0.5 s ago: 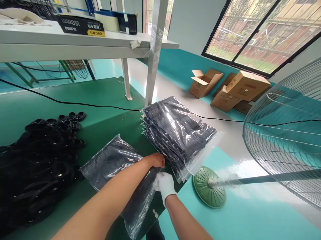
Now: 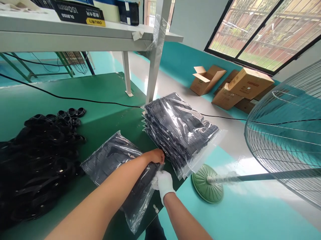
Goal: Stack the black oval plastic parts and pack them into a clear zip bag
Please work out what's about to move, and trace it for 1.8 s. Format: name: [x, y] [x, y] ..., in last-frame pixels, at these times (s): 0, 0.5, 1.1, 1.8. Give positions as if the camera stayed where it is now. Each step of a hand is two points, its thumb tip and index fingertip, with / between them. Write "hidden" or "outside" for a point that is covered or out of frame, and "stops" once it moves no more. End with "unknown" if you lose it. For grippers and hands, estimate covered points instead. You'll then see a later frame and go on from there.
left hand: [162, 164]/[163, 164] [164, 164]/[163, 163] [165, 164]/[163, 163] [158, 163]/[158, 159]
right hand: [156, 170]/[159, 174] [149, 180]/[154, 183] [134, 213]/[142, 214] [132, 213]/[139, 217]

